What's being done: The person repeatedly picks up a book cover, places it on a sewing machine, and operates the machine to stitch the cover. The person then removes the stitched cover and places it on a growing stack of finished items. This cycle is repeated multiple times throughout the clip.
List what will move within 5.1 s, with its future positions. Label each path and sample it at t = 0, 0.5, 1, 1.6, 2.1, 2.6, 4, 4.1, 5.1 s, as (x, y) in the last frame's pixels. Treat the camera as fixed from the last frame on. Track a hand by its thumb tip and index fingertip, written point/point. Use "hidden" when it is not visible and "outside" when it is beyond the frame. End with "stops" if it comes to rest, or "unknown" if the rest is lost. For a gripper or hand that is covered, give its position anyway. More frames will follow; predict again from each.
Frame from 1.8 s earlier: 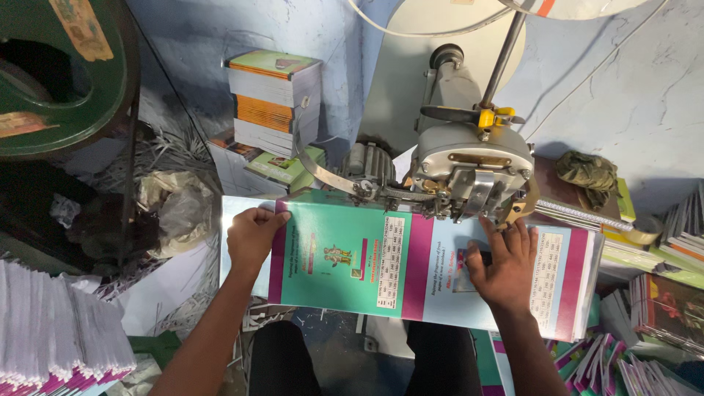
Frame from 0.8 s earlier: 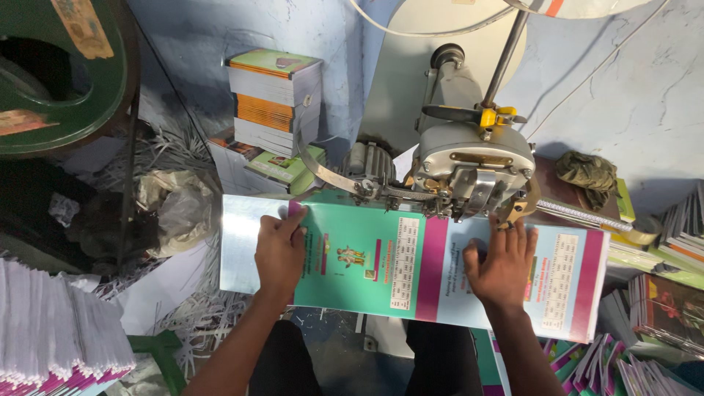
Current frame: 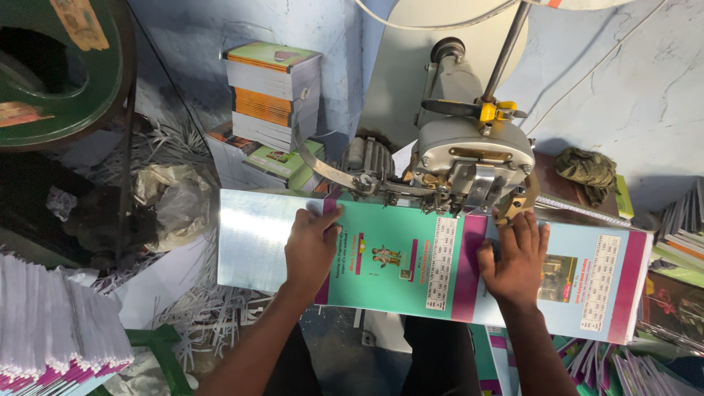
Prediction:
green and blue book cover with pages: (476, 268) (478, 269) (478, 269) (502, 269) (514, 270) (534, 273) (556, 278) (560, 278) (572, 281)
left hand: (338, 228)/(339, 210) (342, 230)/(341, 209) (343, 230)/(342, 210) (360, 231)/(361, 211) (374, 243)/(378, 214) (391, 248)/(395, 218) (410, 266)/(417, 225) (411, 268)/(418, 225) (411, 270)/(421, 232)
right hand: (484, 246)/(500, 220) (488, 246)/(503, 223) (488, 247)/(502, 222) (470, 243)/(490, 209) (474, 248)/(480, 213) (493, 249)/(503, 224) (467, 243)/(476, 212) (468, 244)/(478, 212) (482, 243)/(489, 212)

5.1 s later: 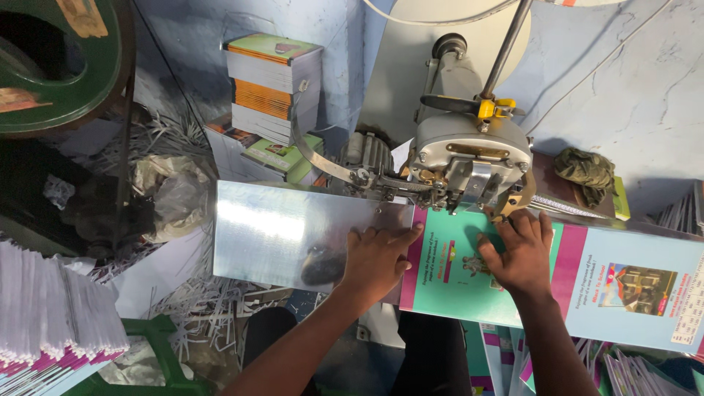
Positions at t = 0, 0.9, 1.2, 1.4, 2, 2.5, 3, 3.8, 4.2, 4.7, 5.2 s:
green and blue book cover with pages: (568, 279) (570, 284) (573, 285) (572, 287) (634, 290) (668, 313) outside outside (643, 364) (632, 355) (632, 355)
left hand: (408, 266)/(419, 228) (407, 268)/(419, 231) (409, 269)/(421, 231) (410, 270)/(421, 232) (434, 271)/(436, 236) (442, 278)/(435, 260) (442, 273)/(435, 266) (445, 278)/(439, 268) (444, 281)/(436, 269) (444, 281)/(436, 272) (437, 275)/(429, 264)
right hand: (479, 240)/(487, 209) (512, 258)/(507, 212) (548, 273)/(531, 218) (554, 268)/(540, 216) (614, 261)/(602, 231) (679, 296)/(690, 281) outside outside (692, 380)/(694, 375) (694, 352)/(701, 346) (603, 277)/(609, 270)

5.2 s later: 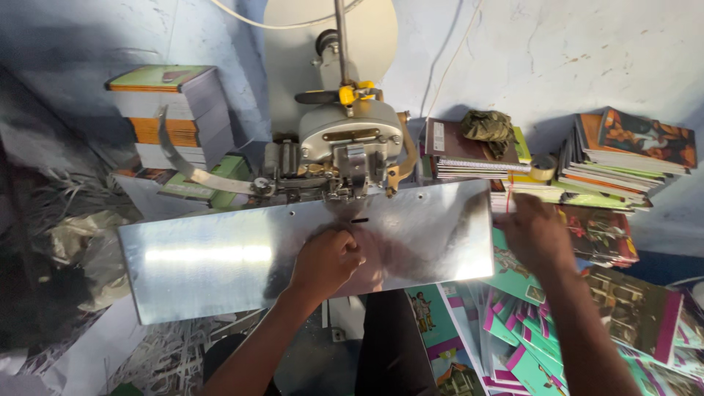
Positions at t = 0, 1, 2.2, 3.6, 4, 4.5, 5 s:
left hand: (360, 259)/(352, 251) (224, 292)/(209, 273) outside outside (34, 345)/(0, 363) outside outside
right hand: (506, 219)/(511, 211) (257, 258)/(244, 239) (210, 272)/(202, 238) (14, 294)/(23, 314) (40, 312)/(30, 307) (86, 290)/(76, 279) (92, 294)/(110, 244)

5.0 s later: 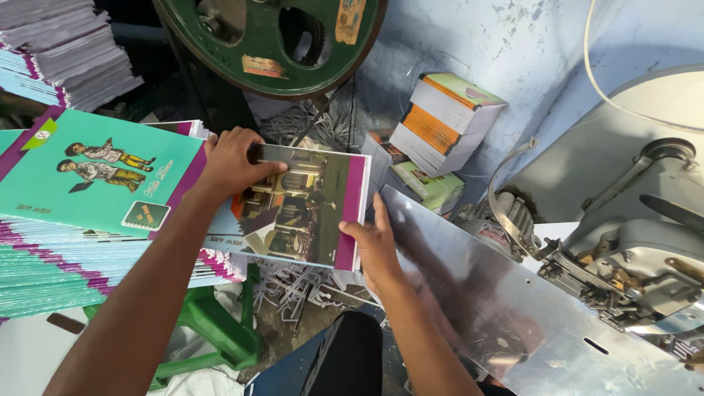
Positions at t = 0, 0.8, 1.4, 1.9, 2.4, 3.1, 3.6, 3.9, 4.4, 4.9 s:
green and blue book cover with pages: (189, 188) (190, 187) (190, 187) (194, 187) (215, 191) (322, 225) (336, 236) (353, 220) (347, 215) (353, 200)
left hand: (285, 171)/(260, 151) (282, 171)/(267, 149) (278, 158)/(268, 146) (279, 156)/(260, 144) (301, 167)/(285, 152) (296, 161)/(262, 148) (266, 139)/(234, 135) (236, 138)/(217, 149) (216, 144)/(218, 125) (201, 112)/(209, 96)
right hand: (346, 226)/(371, 196) (340, 227)/(352, 189) (340, 229)/(356, 188) (335, 235)/(331, 231) (350, 251)/(345, 247) (463, 303)/(455, 303) (479, 313)/(474, 310) (488, 307)/(484, 302) (494, 316)/(492, 310) (519, 309)/(494, 302)

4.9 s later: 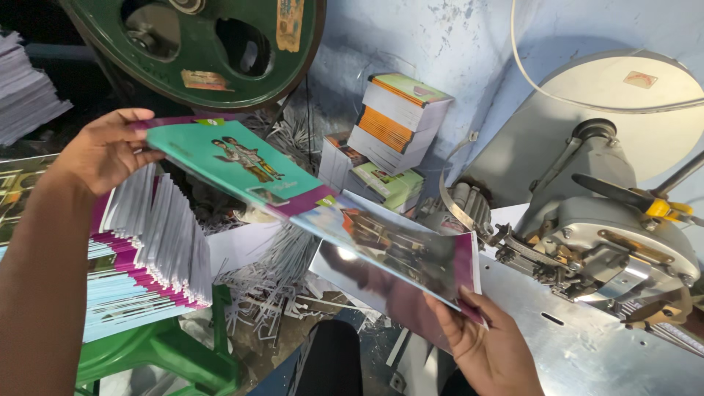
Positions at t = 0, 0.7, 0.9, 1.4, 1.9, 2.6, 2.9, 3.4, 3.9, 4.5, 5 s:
green and blue book cover with pages: (306, 204) (294, 218) (294, 216) (273, 209) (286, 199) (312, 224) (313, 231) (319, 234) (332, 242) (378, 270) (400, 277)
left hand: (138, 131)/(145, 113) (156, 131)/(150, 111) (160, 132)/(154, 113) (144, 117)/(134, 99) (161, 111)/(154, 93) (220, 142)/(219, 126) (226, 150)/(227, 138) (238, 156)/(240, 144) (252, 163)/(254, 153) (294, 183)/(297, 172) (312, 189)/(314, 178)
right hand: (472, 288)/(450, 285) (470, 297)/(467, 303) (467, 303)/(463, 304) (431, 317)/(422, 299) (433, 270)/(425, 256) (442, 274)/(442, 290) (438, 272)/(442, 286) (399, 277)/(425, 239) (412, 292)/(442, 260) (468, 326)/(506, 294) (511, 335)/(567, 306)

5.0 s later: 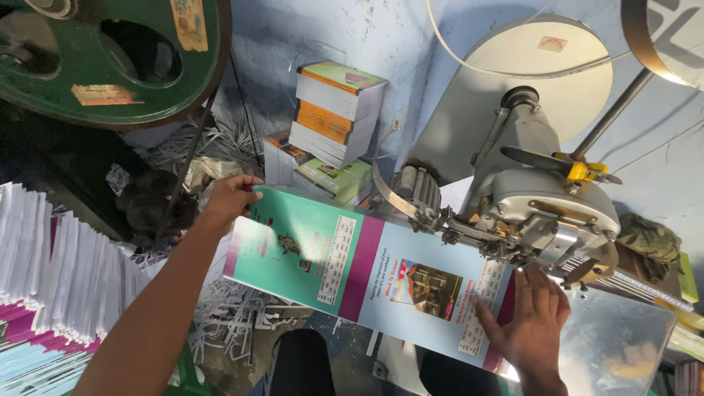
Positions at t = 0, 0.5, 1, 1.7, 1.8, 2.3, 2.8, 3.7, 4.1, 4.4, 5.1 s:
green and blue book cover with pages: (364, 271) (367, 272) (372, 275) (387, 278) (396, 281) (416, 288) (422, 288) (464, 304) (466, 305) (483, 315) (524, 326)
left hand: (260, 196)/(261, 184) (265, 196)/(266, 184) (269, 198)/(270, 186) (280, 200)/(277, 188) (288, 204)/(285, 191) (305, 211)/(299, 197) (309, 212)/(302, 197) (346, 224)/(341, 209) (347, 224)/(332, 206) (354, 236)/(348, 224) (376, 252)/(384, 237)
right hand: (477, 307)/(523, 269) (498, 300)/(534, 264) (501, 301)/(535, 262) (520, 305)/(558, 267) (532, 311)/(570, 275) (555, 318)/(591, 281) (557, 312)/(598, 280) (516, 300)/(553, 263) (519, 300)/(555, 265) (510, 300)/(538, 262) (525, 305)/(552, 268)

